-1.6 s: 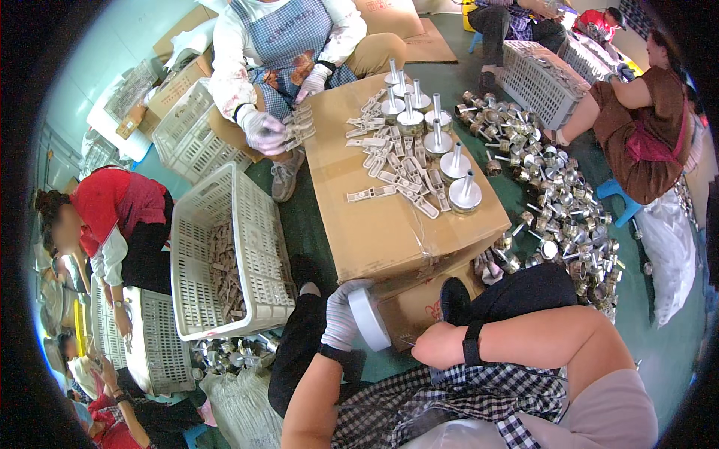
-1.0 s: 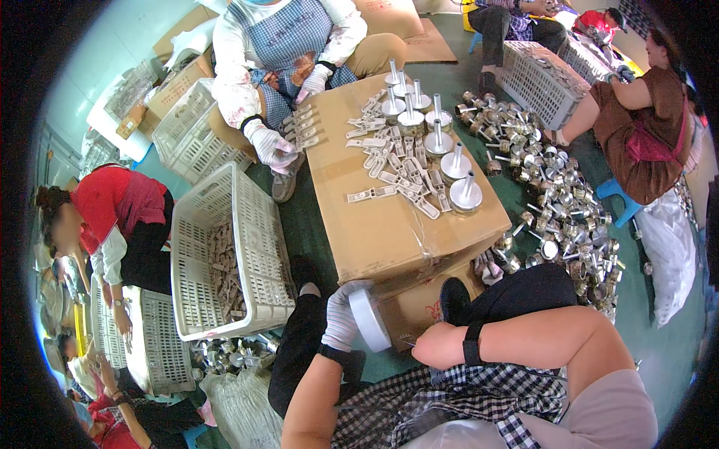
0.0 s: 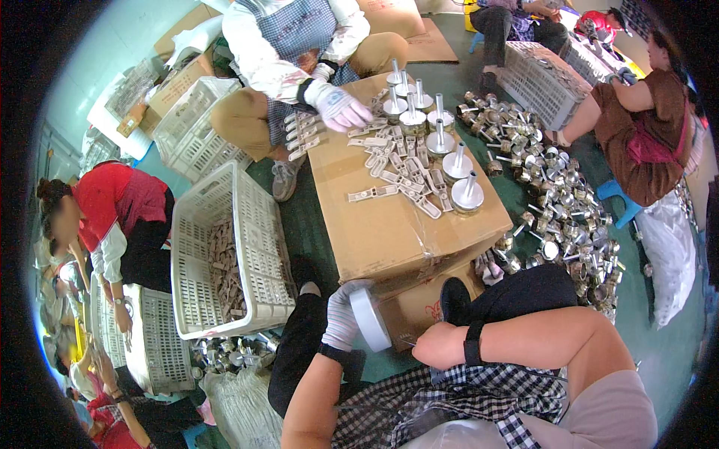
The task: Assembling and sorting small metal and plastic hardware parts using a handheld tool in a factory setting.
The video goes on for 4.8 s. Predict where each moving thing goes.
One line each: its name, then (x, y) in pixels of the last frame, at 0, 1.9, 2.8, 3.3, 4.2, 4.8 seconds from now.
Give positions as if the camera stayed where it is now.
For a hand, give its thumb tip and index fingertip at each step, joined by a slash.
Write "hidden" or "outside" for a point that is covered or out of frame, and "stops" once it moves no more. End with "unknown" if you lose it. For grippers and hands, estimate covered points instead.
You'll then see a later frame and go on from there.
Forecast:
white tape roll: (371, 319) (372, 283) (391, 275) (392, 273) (385, 286) (387, 292)
serrated metal tape cutter: (410, 341) (406, 334) hidden hidden (388, 306) (387, 320)
left hand: (363, 295)/(369, 289) (364, 261)/(367, 260) (383, 259)/(388, 249) (386, 260)/(390, 248) (387, 270)/(389, 261) (397, 285)/(393, 271)
right hand: (438, 361)/(438, 358) (417, 328)/(414, 323) (397, 303)/(394, 297) (401, 289)/(398, 282) (397, 320)/(391, 315) (403, 336)/(389, 330)

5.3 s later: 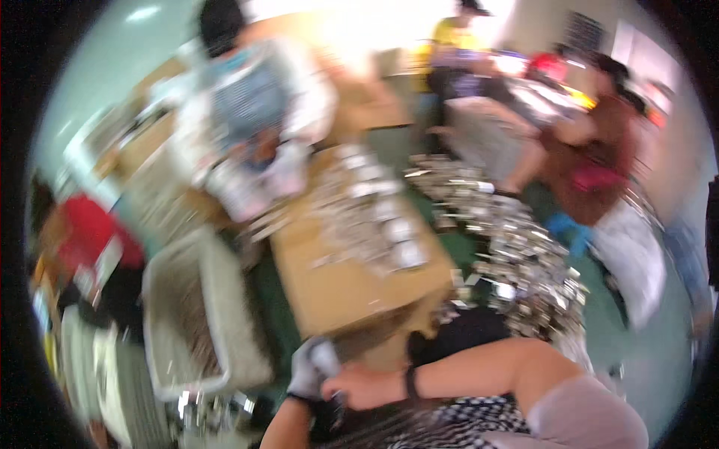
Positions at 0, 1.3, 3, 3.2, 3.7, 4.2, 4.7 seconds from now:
white tape roll: (326, 361) (340, 368) (344, 381) (344, 383) (339, 376) stops
serrated metal tape cutter: (333, 402) (351, 395) (375, 424) (374, 426) (373, 421) stops
left hand: (320, 343)/(326, 350) (332, 343)/(340, 343) (331, 353)/(342, 351) (334, 356)/(344, 354) (325, 347)/(336, 346) stops
right hand: (344, 402)/(328, 398) (362, 404)/(346, 403) (385, 430)/(374, 433) (388, 432)/(377, 435) (387, 427)/(378, 427) stops

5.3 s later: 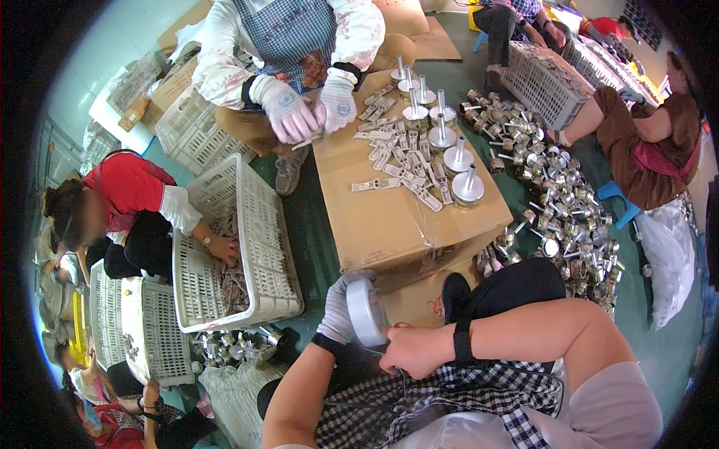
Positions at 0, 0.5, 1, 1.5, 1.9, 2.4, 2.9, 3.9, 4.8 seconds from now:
white tape roll: (366, 312) (367, 314) (369, 317) (376, 316) (389, 329) (399, 329) (412, 348) (366, 255) (358, 239)
serrated metal tape cutter: (397, 365) (397, 366) (399, 368) (405, 295) (382, 263) (381, 280) (382, 278) (418, 274) (399, 338)
left hand: (358, 280)/(369, 279) (357, 281)/(370, 280) (361, 288)/(370, 285) (368, 287)/(380, 283) (395, 311)/(390, 295) (408, 313)/(401, 300) (414, 331)/(416, 323) (364, 234)/(361, 216) (332, 205)/(349, 200)
right hand: (413, 374)/(403, 374) (412, 375)/(406, 375) (411, 375)/(406, 376) (409, 333)/(402, 304) (373, 278)/(380, 262) (365, 269)/(377, 281) (367, 267)/(377, 276) (441, 283)/(403, 283) (434, 372)/(390, 347)

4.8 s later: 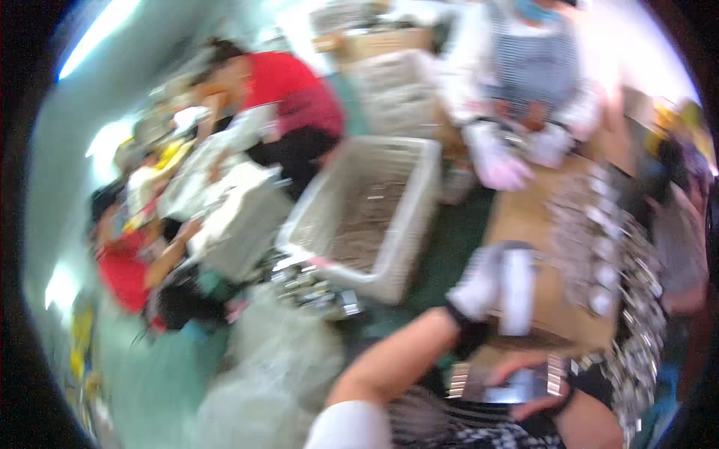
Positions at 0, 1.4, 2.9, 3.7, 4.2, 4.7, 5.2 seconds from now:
white tape roll: (517, 290) (537, 252) (530, 229) (530, 261) (507, 251) (499, 233) (493, 236)
serrated metal tape cutter: (508, 384) (572, 311) hidden (559, 335) (515, 315) (487, 284) (480, 284)
left hand: (516, 250)/(529, 255) (525, 209)/(540, 213) (507, 191)/(524, 195) (521, 231)/(535, 239) (516, 236)/(520, 231) (501, 212)/(514, 212) (499, 219)/(509, 220)
right hand: (511, 424)/(497, 387) (546, 327)/(562, 317) (535, 304)/(549, 294) (548, 338)/(554, 326) (499, 341)/(504, 314) (475, 307)/(480, 287) (482, 305)/(477, 285)

